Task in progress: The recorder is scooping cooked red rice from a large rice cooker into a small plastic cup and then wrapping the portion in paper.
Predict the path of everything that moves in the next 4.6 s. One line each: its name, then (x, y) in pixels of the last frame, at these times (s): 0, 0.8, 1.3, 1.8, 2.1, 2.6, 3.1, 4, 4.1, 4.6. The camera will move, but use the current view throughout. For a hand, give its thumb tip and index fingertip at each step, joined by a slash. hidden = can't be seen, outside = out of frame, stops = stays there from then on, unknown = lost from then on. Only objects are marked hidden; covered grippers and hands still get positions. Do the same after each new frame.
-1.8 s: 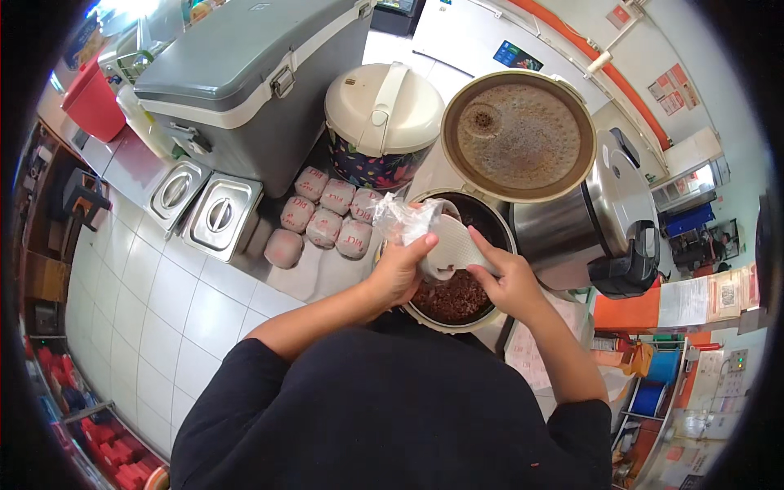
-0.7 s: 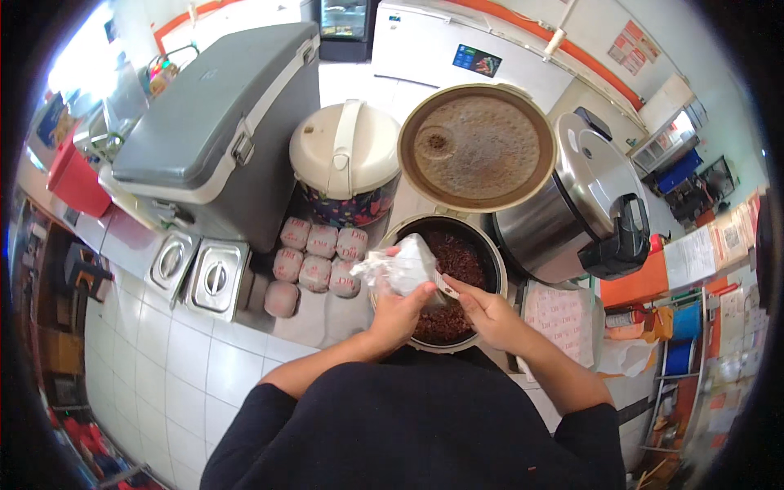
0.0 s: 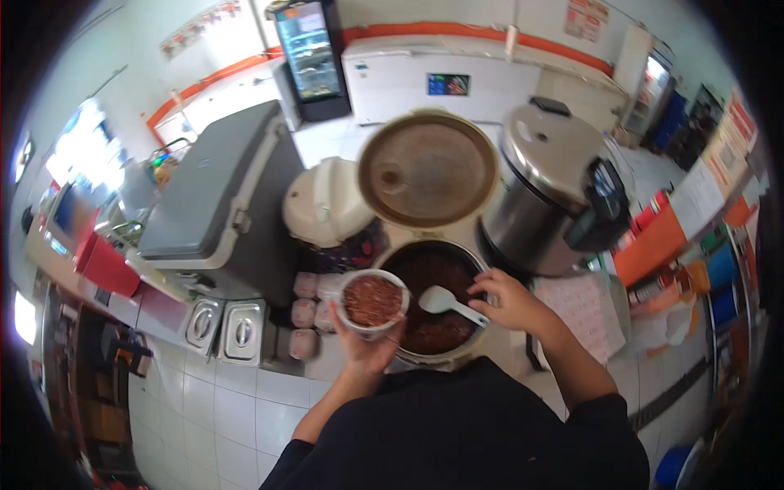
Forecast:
small plastic-lined cup: (370, 303) (597, 311) (592, 297) (582, 309) (506, 306) (517, 308) stops
pink printed rice wrapper: (578, 314) (578, 314) (578, 314) (578, 314) (578, 314) (569, 317) (560, 315) (566, 320) (565, 323) (574, 334)
molded red rice portion: (371, 300) (574, 312) (578, 317) (582, 322) (582, 322) (582, 322) hidden hidden hidden hidden
left hand: (324, 304)/(369, 280) (554, 298)/(572, 299) (579, 308)/(573, 292) (565, 306)/(559, 297) (499, 295)/(486, 284) (561, 370)/(555, 353) (540, 318)/(532, 321) (571, 360)/(573, 333) (570, 359)/(572, 333) (559, 339)/(565, 331)
right hand: (472, 305)/(473, 292) (583, 330)/(583, 320) (580, 341)/(579, 332) (584, 340)/(582, 332) (584, 361)/(582, 348) (589, 346)/(585, 345) (573, 310)/(572, 310) (570, 313)/(561, 295) (573, 321)/(567, 308) (581, 341)/(577, 338)

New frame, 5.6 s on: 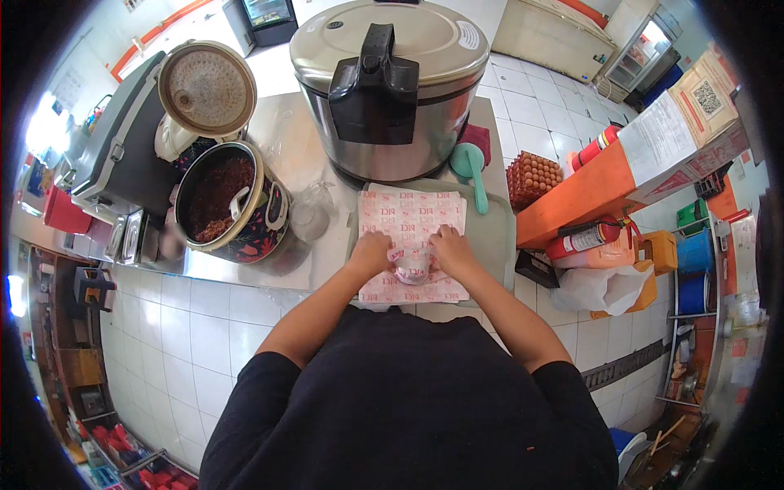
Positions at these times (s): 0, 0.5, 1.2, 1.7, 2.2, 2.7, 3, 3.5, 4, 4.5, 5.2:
small plastic-lined cup: (309, 218) (309, 218) (309, 218) (309, 218) hidden hidden hidden hidden (353, 208) (240, 189) (163, 218)
pink printed rice wrapper: (412, 263) (413, 268) (402, 255) (333, 247) (189, 231) (188, 239) (202, 243) (198, 243) (197, 245) (174, 241) (174, 241)
left hand: (393, 256)/(386, 246) (392, 269)/(392, 257) (394, 270)/(399, 264) (339, 262)/(309, 229) (189, 238)/(174, 201) (192, 245)/(194, 240) (204, 250)/(194, 248) (208, 255)/(202, 238) (203, 256)/(195, 237) (169, 230)/(155, 171) (130, 217)/(148, 196)
right hand: (435, 255)/(435, 244) (432, 268)/(438, 264) (406, 242)/(409, 232) (323, 267)/(328, 243) (187, 215)/(192, 219) (164, 213)/(174, 175) (184, 195)/(202, 171) (221, 171)/(234, 154) (333, 203)/(344, 198) (220, 189)/(221, 181) (259, 200)/(266, 188)

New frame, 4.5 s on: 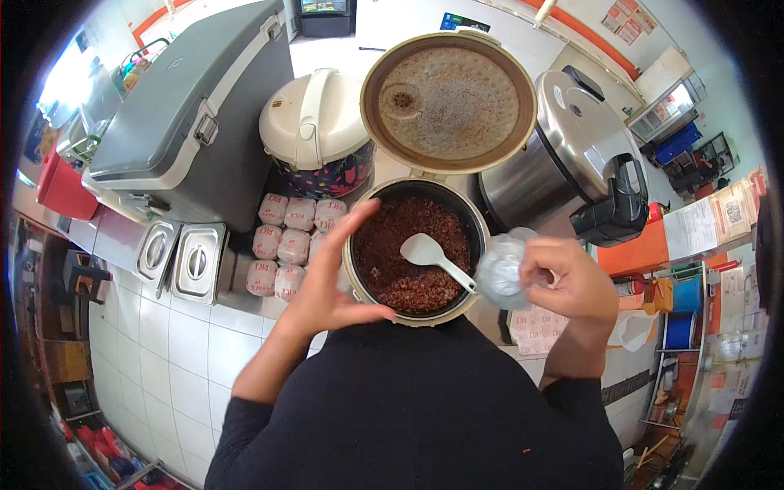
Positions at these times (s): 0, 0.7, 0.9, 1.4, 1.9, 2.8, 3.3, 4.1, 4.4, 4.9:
small plastic-lined cup: (506, 271) (257, 245) (298, 227) (326, 229) (329, 258) (331, 260) (335, 257) (386, 237) (410, 228) (385, 239)
white rice paddle: (434, 257) (431, 245) (403, 216) (415, 215) (419, 263) (420, 274) (419, 268) (434, 231) (443, 243) (437, 221)
left hand: (391, 311)/(365, 209) (217, 247)/(254, 217) (253, 228)/(291, 204) (279, 227)/(314, 205) (277, 265)/(312, 234) (279, 267)/(315, 236) (283, 264)/(319, 235) (394, 255)/(360, 209) (430, 258)/(403, 217) (390, 239)/(377, 216)
right hand: (528, 282)/(533, 275) (448, 258)/(453, 245) (431, 224)/(430, 220) (440, 228)/(444, 226) (428, 259)/(441, 259) (419, 276)/(440, 281) (416, 271)/(437, 276) (435, 234)/(449, 247) (446, 254)/(457, 252) (463, 232)/(472, 223)

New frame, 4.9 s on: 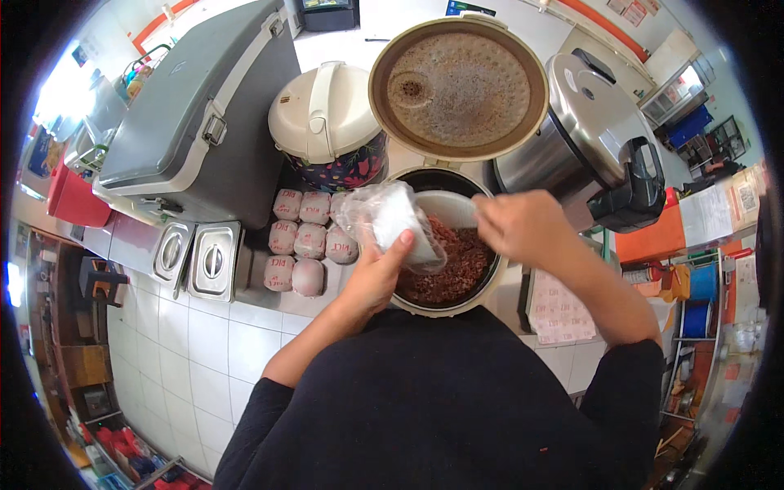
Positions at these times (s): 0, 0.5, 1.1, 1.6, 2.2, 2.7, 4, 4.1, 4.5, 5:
small plastic-lined cup: (402, 229) (352, 222) (405, 222) (386, 225) (381, 233) (352, 239) (382, 236) (385, 232) (371, 230) (457, 288)
white rice paddle: (453, 209) (414, 254) (425, 239) (440, 219) (440, 198) (418, 260) (409, 254) (410, 254) (444, 245) (490, 263)
molded red rice portion: hidden (356, 226) (374, 222) (389, 218) (387, 233) (357, 238) (396, 225) (410, 222) (383, 225) (457, 287)
left hand: (407, 230)/(392, 207) (308, 228)/(346, 197) (433, 244)/(416, 219) (369, 222)/(399, 201) (350, 230)/(386, 207) (314, 238)/(354, 213) (392, 254)/(393, 221) (401, 256)/(387, 213) (355, 223)/(376, 203) (397, 283)/(451, 252)
right hand: (479, 220)/(488, 211) (422, 253)/(429, 248) (457, 255)/(459, 233) (471, 236)/(452, 214) (472, 212)/(459, 180) (430, 267)/(430, 252) (432, 281)/(417, 242) (430, 281)/(415, 243) (469, 251)/(455, 238) (545, 252)/(536, 237)

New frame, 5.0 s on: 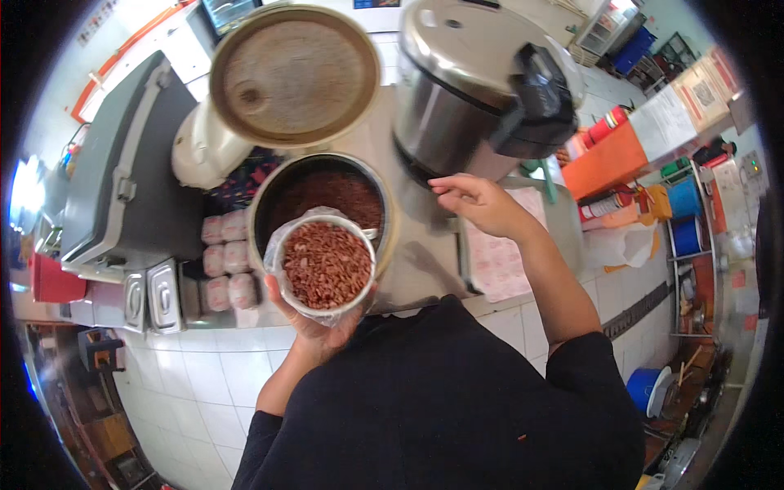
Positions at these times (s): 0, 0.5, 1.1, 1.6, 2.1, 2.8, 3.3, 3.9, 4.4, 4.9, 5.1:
small plastic-lined cup: (325, 265) (519, 243) (461, 222) (408, 225) stops
molded red rice portion: (326, 263) (440, 252) (503, 245) (503, 245) (503, 245) hidden hidden hidden hidden hidden hidden
left hand: (262, 273)/(322, 231) (517, 256)/(512, 226) (447, 205)/(448, 206) (487, 280)/(482, 262) (482, 270)/(477, 266) (477, 251)/(468, 253) (510, 290)/(518, 265) (510, 288)/(511, 260) (495, 273)/(505, 257) (480, 275)/(481, 272) (488, 276)/(488, 273)
right hand: (445, 203)/(436, 191) (523, 262)/(520, 254) (528, 260)/(525, 252) (520, 277)/(519, 268) (532, 258)/(530, 253) (516, 241)/(519, 245) (507, 242)/(497, 211) (518, 252)/(518, 246) (522, 267)/(516, 263) stops

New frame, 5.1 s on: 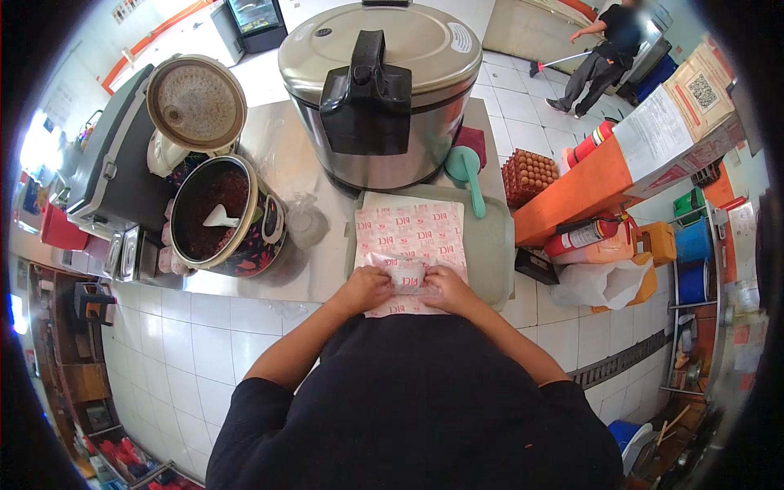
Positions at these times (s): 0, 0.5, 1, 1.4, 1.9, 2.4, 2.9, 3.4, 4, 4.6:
pink printed rice wrapper: (405, 274) (405, 271) (408, 272) (407, 272) (409, 279) (405, 254) (391, 282) (345, 220) (203, 274) (213, 259)
left hand: (387, 286)/(388, 283) (387, 257)/(380, 252) (386, 272)/(383, 270) (384, 280)/(384, 278) (395, 270)/(412, 256) (398, 269)/(401, 264) (386, 280)/(368, 236) (342, 250)/(318, 230) (201, 275)/(199, 277) (223, 279)/(214, 260)
right hand: (430, 288)/(427, 284) (429, 264)/(430, 242) (427, 271)/(432, 269) (428, 269)/(437, 261) (426, 272)/(430, 263) (395, 248)/(407, 250) (381, 292)/(369, 280) (363, 201)/(335, 213) (261, 231)/(264, 211) (239, 186)/(251, 173)

